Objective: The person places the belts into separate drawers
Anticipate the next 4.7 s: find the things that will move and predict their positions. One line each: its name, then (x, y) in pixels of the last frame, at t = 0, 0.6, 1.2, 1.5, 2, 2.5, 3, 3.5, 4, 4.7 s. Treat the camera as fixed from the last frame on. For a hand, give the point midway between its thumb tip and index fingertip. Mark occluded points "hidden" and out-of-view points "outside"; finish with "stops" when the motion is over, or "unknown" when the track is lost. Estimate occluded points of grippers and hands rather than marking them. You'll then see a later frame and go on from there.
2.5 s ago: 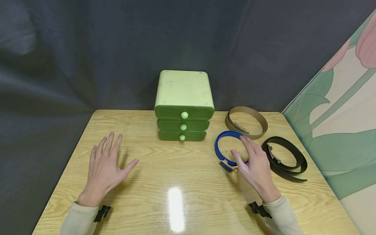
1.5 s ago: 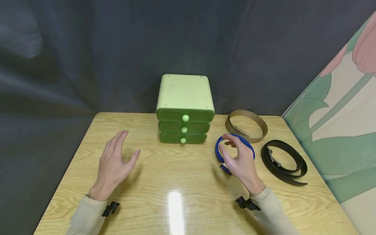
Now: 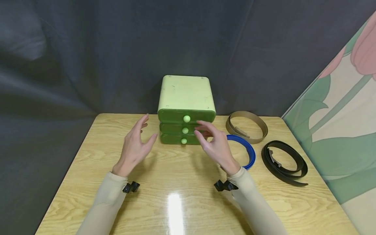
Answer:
green top drawer with round knob: (187, 116) (187, 116) (187, 116) (187, 117) (187, 118) (187, 120) (187, 121) (187, 123) (187, 125) (187, 128)
left hand: (156, 124) (162, 121) (165, 118) (165, 118) (165, 119) (164, 119) (160, 117) stops
right hand: (200, 128) (195, 122) (191, 120) (191, 120) (191, 121) (192, 123) (191, 126) (191, 129) (192, 131) (192, 135)

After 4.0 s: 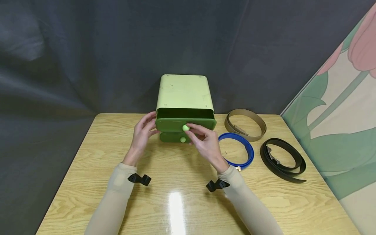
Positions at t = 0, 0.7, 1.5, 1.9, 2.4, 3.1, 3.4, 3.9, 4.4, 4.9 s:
green top drawer with round knob: (186, 123) (186, 127) (186, 131) (187, 133) (186, 137) (186, 140) stops
right hand: (190, 129) (190, 134) (191, 140) (191, 142) (191, 147) (191, 150) (191, 151) (195, 151) (201, 150) (208, 154)

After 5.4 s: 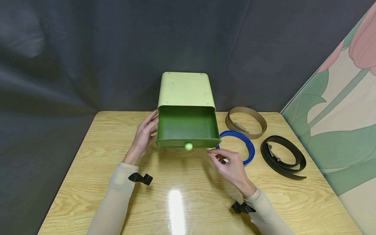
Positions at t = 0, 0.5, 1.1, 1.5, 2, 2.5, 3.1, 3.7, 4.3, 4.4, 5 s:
right hand: (212, 155) (216, 155) (225, 155) (229, 156) (230, 161) (229, 163) (229, 161) (231, 160) (233, 158) (234, 158) (236, 157)

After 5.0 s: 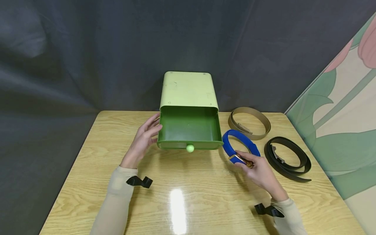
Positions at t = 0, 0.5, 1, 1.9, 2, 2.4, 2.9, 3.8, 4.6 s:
blue belt with gold buckle: (241, 148) (244, 144) (246, 140) (246, 135) (247, 134) (245, 131) (243, 129) (230, 127) (214, 129)
right hand: (240, 159) (244, 156) (247, 153) (249, 151) (250, 150) (247, 149) (246, 147) (236, 146) (223, 148)

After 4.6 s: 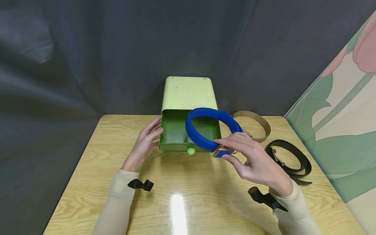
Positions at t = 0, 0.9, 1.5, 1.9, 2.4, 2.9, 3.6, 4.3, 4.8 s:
blue belt with gold buckle: (214, 132) (196, 135) (193, 133) (192, 129) (192, 126) (192, 125) stops
right hand: (222, 150) (208, 145) (204, 142) (202, 140) (200, 137) (198, 135) (195, 136) (194, 136) (192, 138)

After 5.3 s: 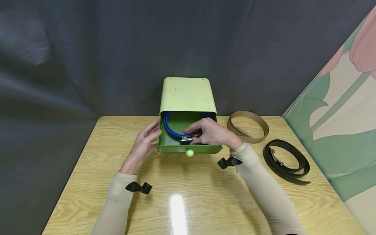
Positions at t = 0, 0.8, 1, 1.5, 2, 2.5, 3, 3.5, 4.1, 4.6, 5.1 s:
right hand: (191, 140) (193, 134) (195, 131) (212, 133) (193, 157) (193, 155) (193, 155) (193, 155) (194, 152) (194, 151) (194, 149)

